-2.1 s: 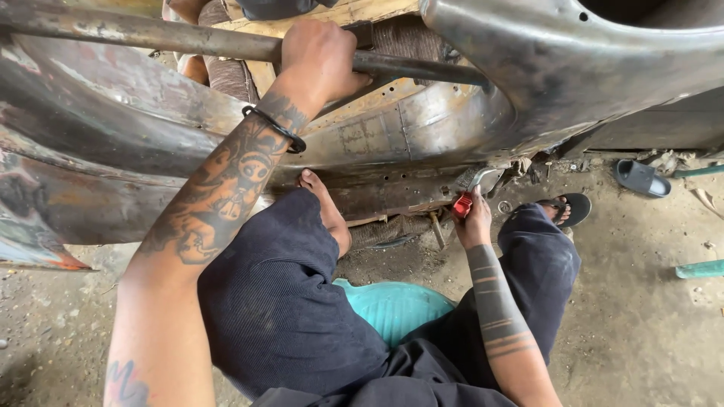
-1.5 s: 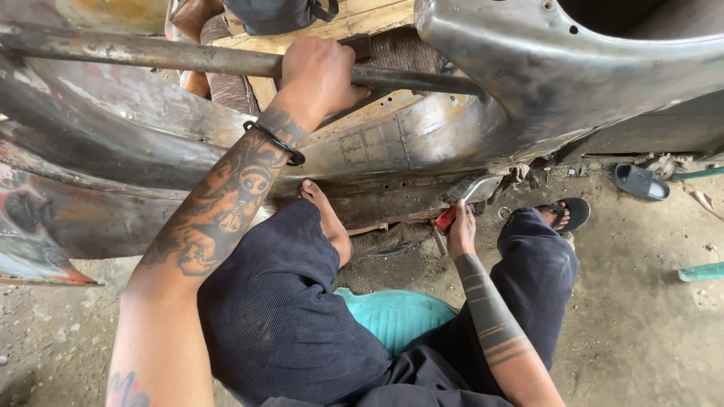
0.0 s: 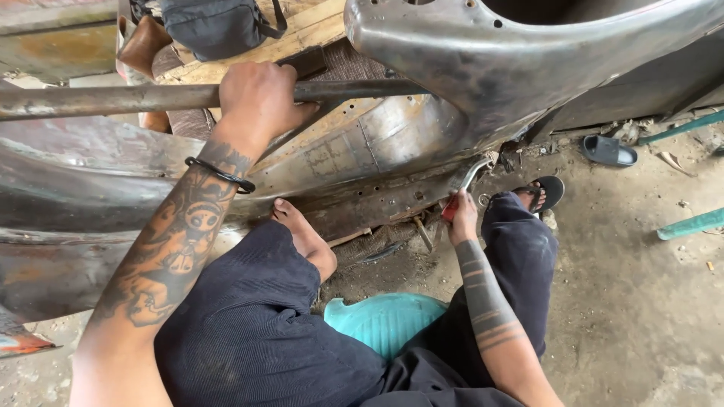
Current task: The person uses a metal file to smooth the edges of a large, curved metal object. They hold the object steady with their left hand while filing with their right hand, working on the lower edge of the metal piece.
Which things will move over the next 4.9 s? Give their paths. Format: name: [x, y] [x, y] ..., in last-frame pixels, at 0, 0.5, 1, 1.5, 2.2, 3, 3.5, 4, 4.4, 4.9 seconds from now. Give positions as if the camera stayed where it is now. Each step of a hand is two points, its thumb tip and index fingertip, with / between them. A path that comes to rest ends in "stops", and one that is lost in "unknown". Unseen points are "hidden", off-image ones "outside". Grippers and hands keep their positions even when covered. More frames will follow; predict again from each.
red-handled wire brush: [463, 189] [454, 194] [415, 216] [433, 208] [454, 187] [441, 196] [441, 192] [456, 187] [461, 189] [437, 196]
right hand: [462, 188]/[449, 192] [453, 193]/[443, 198] [413, 220]/[412, 229] [426, 208]/[424, 213] [445, 188]/[440, 191] [437, 198]/[434, 202] [437, 197]/[431, 196] [447, 190]/[443, 194] [452, 190]/[447, 193] [434, 200]/[426, 201]

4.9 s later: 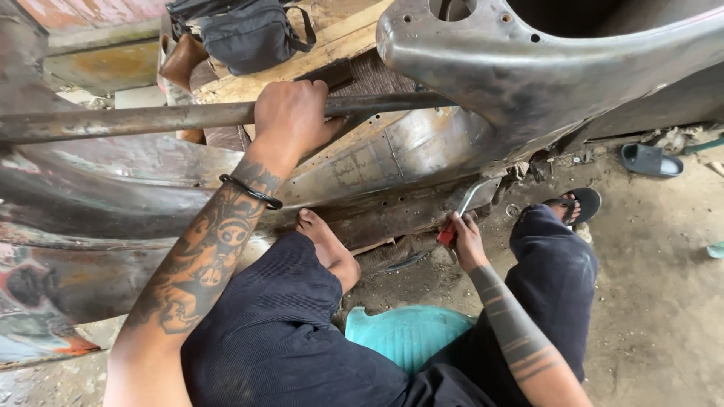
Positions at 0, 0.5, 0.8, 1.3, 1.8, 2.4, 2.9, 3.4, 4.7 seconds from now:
red-handled wire brush: [462, 210] [479, 200] [471, 203] [463, 212] [484, 199] [475, 206] [491, 198] [490, 204] [490, 207]
right hand: [459, 214]/[450, 216] [471, 203]/[463, 208] [462, 208]/[453, 210] [459, 209]/[452, 213] [475, 198]/[468, 202] [473, 204]/[466, 206] [485, 199]/[477, 200] [488, 204]/[483, 207] [487, 208]/[485, 211]

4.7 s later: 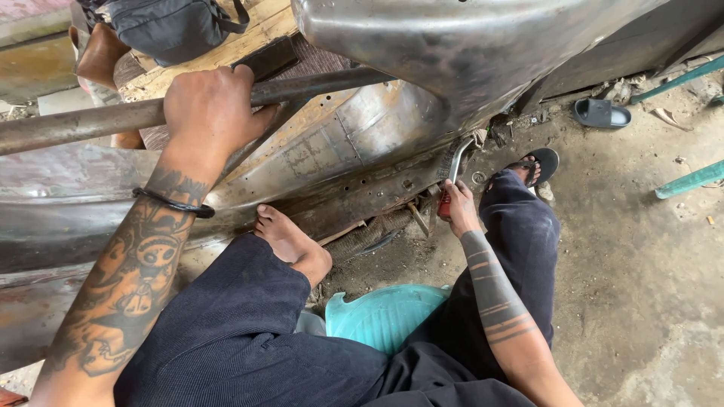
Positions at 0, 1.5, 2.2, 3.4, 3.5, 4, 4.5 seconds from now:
right hand: [448, 179]/[447, 182] [435, 182]/[430, 188] [451, 176]/[443, 179] stops

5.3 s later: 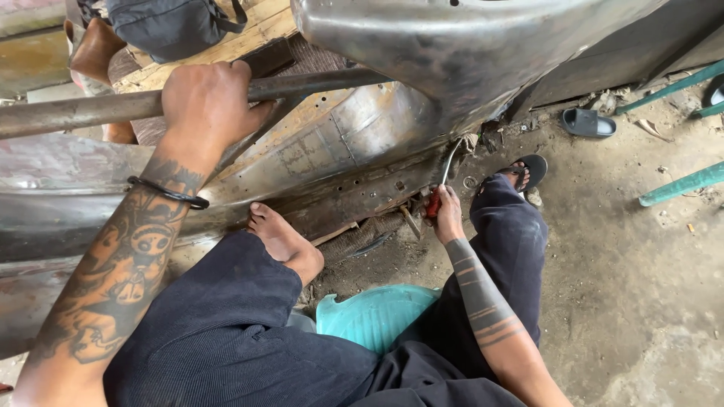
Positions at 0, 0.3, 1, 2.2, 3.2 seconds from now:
right hand: [441, 184]/[434, 191] [443, 184]/[436, 188] [442, 186]/[434, 190] [438, 182]/[424, 177] [428, 187]/[415, 188]

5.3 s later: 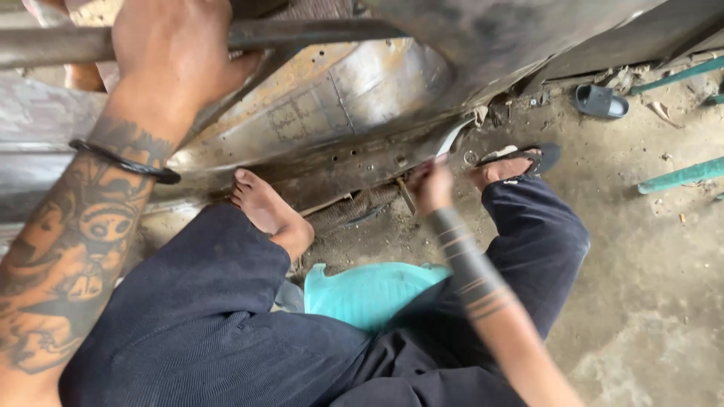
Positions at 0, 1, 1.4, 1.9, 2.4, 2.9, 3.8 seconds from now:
red-handled wire brush: [441, 151] [425, 140] [434, 146] [549, 181] [552, 168] [462, 147] [486, 134]
bare metal scooter body: [308, 111] [307, 114] [307, 115] [314, 119] [320, 134] [332, 125] [341, 132]
right hand: [442, 158]/[436, 166] [426, 144]/[410, 150] [431, 145]/[418, 153] [558, 176]/[544, 184] [546, 171]/[538, 168] [460, 151]/[451, 149] [479, 144]/[472, 152]

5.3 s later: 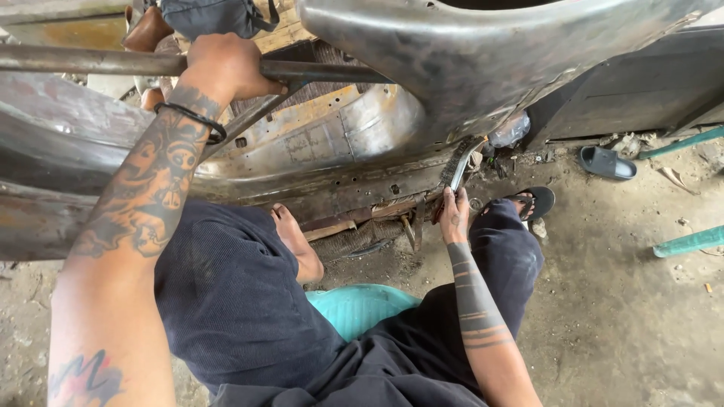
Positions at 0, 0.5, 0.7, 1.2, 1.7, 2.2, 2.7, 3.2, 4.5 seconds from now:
red-handled wire brush: [455, 181] [450, 181] [447, 183] stops

